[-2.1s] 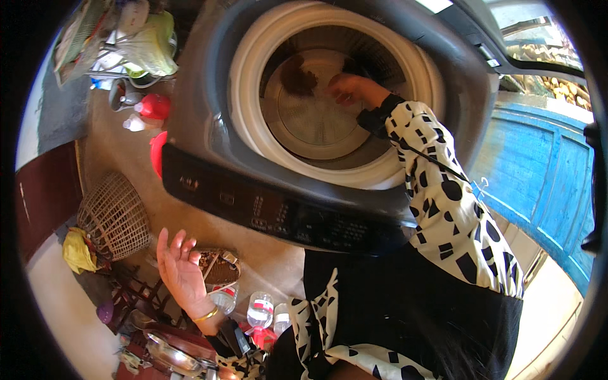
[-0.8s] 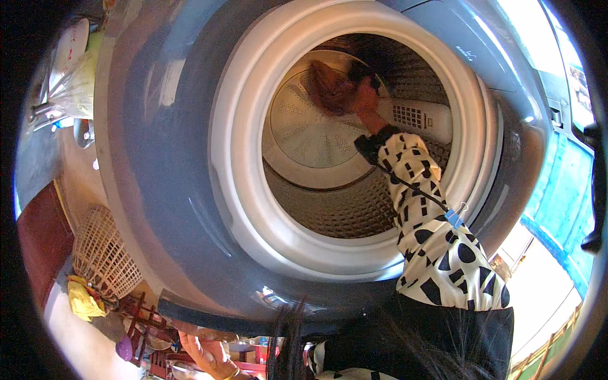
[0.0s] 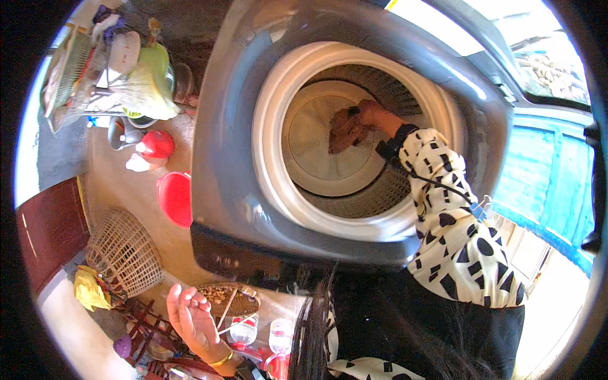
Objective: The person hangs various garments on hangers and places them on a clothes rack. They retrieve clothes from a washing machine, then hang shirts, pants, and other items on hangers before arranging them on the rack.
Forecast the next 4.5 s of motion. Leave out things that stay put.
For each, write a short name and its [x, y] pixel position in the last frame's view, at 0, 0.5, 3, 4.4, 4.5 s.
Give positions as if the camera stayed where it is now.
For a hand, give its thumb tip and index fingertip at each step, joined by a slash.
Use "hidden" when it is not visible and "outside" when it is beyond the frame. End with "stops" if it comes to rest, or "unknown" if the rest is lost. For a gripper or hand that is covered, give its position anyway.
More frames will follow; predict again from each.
navy blue boxer briefs: [353, 114] [393, 167] outside [459, 377] [458, 375]
dusty pink underwear: [344, 131] [362, 127] outside [470, 367] [469, 363]
washing machine lid: [523, 47] [523, 47] [390, 44] hidden hidden
left hand: [182, 305]/[177, 286] [241, 364]/[235, 336] outside [470, 364]/[469, 365] [471, 361]/[471, 361]
right hand: [356, 119]/[360, 113] [408, 116]/[402, 116] [538, 274]/[555, 219] outside outside

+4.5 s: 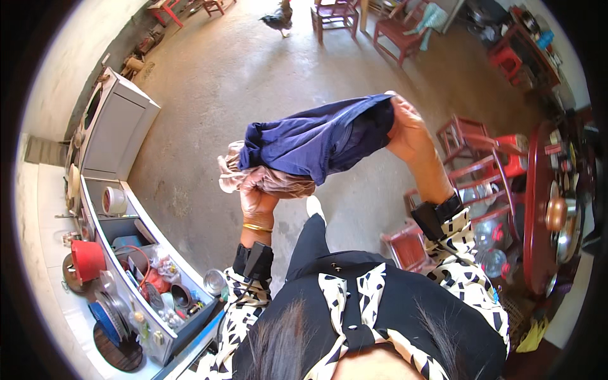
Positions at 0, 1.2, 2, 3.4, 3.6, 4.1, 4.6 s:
navy blue boxer briefs: [318, 139] outside outside outside outside outside outside
dusty pink underwear: [266, 179] outside outside outside outside outside outside
left hand: [257, 169]/[255, 161] outside outside outside outside outside outside
right hand: [385, 94]/[379, 94] outside outside outside outside outside outside

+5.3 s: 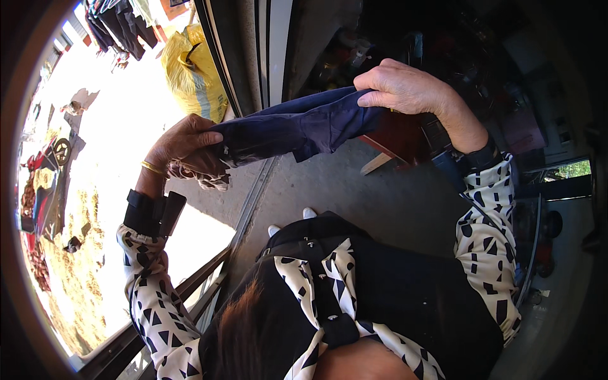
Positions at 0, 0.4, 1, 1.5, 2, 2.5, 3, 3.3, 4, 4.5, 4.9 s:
navy blue boxer briefs: [295, 128] [252, 118] [123, 188] [88, 125] [81, 91] [71, 88] [75, 68] [64, 54] hidden hidden hidden
dusty pink underwear: [199, 173] [164, 158] [105, 216] [61, 177] [70, 128] [66, 127] [71, 106] [57, 81] hidden hidden hidden
left hand: [216, 139]/[219, 141] [170, 127]/[181, 121] [96, 197]/[97, 194] [56, 166]/[61, 159] [69, 120]/[72, 113] [69, 111]/[74, 106] [75, 96]/[76, 96] [59, 75]/[61, 73] unknown
right hand: [359, 101]/[377, 99] [324, 77]/[329, 75] [140, 164]/[147, 151] [133, 85]/[127, 70] [93, 72]/[99, 63] [67, 73]/[75, 59] [69, 48]/[75, 46] unknown

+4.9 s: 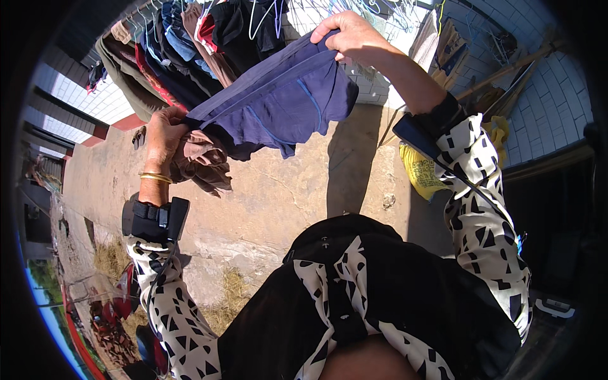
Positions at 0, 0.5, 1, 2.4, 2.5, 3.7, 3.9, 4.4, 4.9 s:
navy blue boxer briefs: [275, 103] [285, 79] [269, 111] [162, 92] [164, 89] [156, 67] [155, 58] [163, 70] [147, 63]
dusty pink underwear: [202, 163] [200, 130] [185, 161] [145, 104] [144, 102] [139, 61] [133, 55] [113, 72] [117, 92]
purple wire hanger: hidden hidden hidden outside outside [233, 33] [193, 18] [189, 17] [155, 33]
left hand: [185, 126]/[187, 118] [185, 90]/[188, 87] [180, 122]/[183, 118] [159, 91]/[158, 85] [158, 89]/[158, 84] [151, 50]/[155, 48] [144, 39]/[147, 37] [120, 46]/[121, 43] [127, 68]/[127, 64]
right hand: [327, 42]/[312, 38] [330, 25]/[329, 28] [330, 42]/[330, 49] outside outside [240, 17]/[239, 26] [202, 10]/[205, 11] [186, 12]/[193, 23] [151, 26]/[163, 28]

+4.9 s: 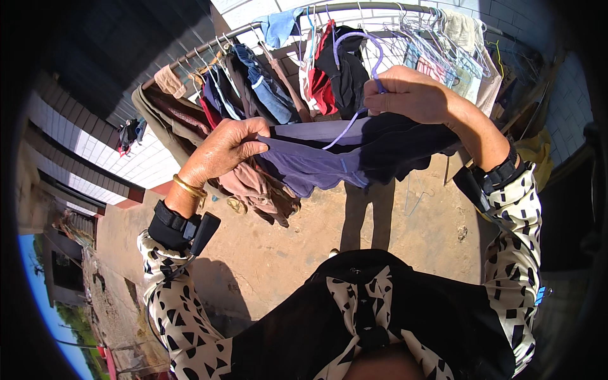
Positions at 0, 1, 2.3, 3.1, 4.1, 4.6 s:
navy blue boxer briefs: [347, 154] [383, 158] [367, 121] [323, 45] [363, 44] [360, 52]
dusty pink underwear: [257, 190] [273, 161] [293, 134] [284, 150] [306, 129] [300, 108]
purple wire hanger: [371, 106] [364, 98] [383, 60] [343, 13] [360, 14] [365, 30]
left hand: [272, 150]/[265, 142] [286, 126]/[282, 124] [307, 99]/[300, 100] [289, 138]/[292, 131] [282, 98]/[285, 99] [262, 81]/[273, 80]
right hand: [365, 91]/[381, 101] [403, 128]/[403, 126] [431, 153]/[429, 155] [369, 51]/[367, 51] [370, 53]/[369, 57] [374, 75]/[391, 67]

